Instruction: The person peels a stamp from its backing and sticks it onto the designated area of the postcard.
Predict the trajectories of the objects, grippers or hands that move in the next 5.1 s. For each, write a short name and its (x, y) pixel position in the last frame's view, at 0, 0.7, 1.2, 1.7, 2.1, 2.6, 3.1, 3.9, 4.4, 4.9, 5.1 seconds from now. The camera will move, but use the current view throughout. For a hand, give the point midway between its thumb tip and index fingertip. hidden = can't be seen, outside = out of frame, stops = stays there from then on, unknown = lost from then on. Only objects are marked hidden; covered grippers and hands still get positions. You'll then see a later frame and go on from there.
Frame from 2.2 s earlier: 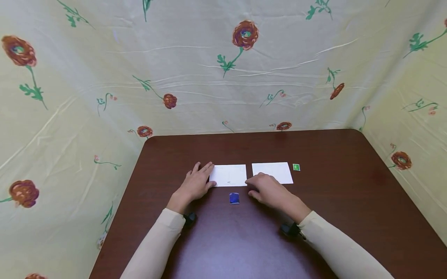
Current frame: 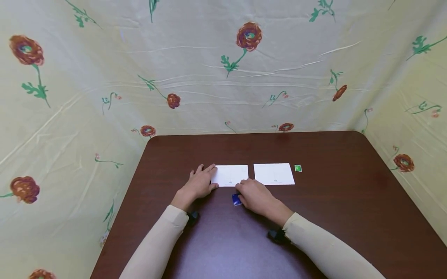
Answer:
blue stamp: (237, 199) (238, 190) (238, 183) (238, 183) (237, 181) (237, 180) (236, 182) stops
right hand: (232, 194) (234, 185) (234, 180) (234, 179) (233, 177) (232, 176) (232, 177) (233, 179) (232, 181) stops

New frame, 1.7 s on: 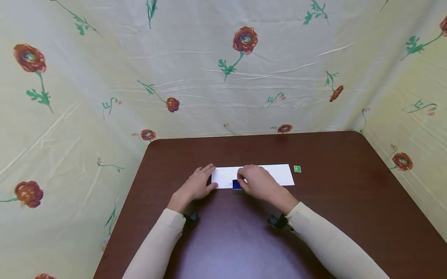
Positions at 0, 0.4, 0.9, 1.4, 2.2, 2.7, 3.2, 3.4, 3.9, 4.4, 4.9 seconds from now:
left hand: (210, 175) (210, 169) (220, 173) (226, 180) (224, 182) (222, 178) (226, 181) stops

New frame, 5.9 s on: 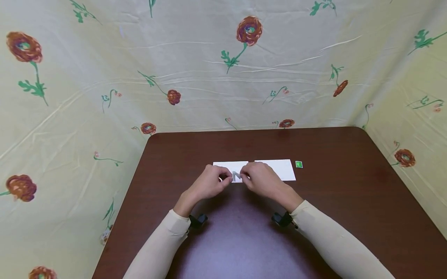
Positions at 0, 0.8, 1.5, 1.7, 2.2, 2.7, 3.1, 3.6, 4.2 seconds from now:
small white stamp backing paper: (238, 175) (241, 177) (241, 192) stops
right hand: (235, 176) (240, 177) (239, 190) (240, 192) (241, 192) (242, 189) (239, 184) (233, 176) (229, 179)

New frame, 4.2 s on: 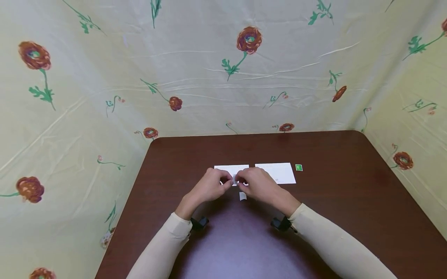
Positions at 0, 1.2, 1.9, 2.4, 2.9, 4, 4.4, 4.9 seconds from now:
blue stamp: (235, 180) (237, 179) (238, 177) (238, 170) (238, 167) (241, 162) stops
left hand: (226, 182) (226, 180) (226, 176) (227, 170) (228, 165) (230, 161) stops
right hand: (231, 182) (234, 177) (234, 173) (234, 167) (236, 163) (239, 160) stops

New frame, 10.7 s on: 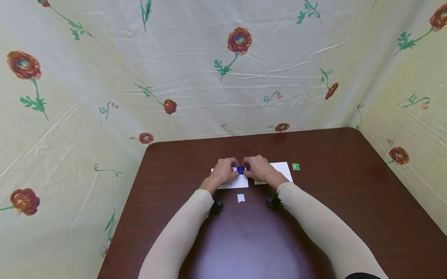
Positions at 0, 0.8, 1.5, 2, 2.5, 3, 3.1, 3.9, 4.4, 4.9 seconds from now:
left hand: (231, 169) (229, 168) (229, 158) (234, 156) (242, 159) (248, 165) (248, 166) (251, 171) stops
right hand: (236, 169) (238, 168) (244, 160) (255, 155) (265, 153) (271, 154) (272, 154) (281, 158) (288, 162) (290, 165)

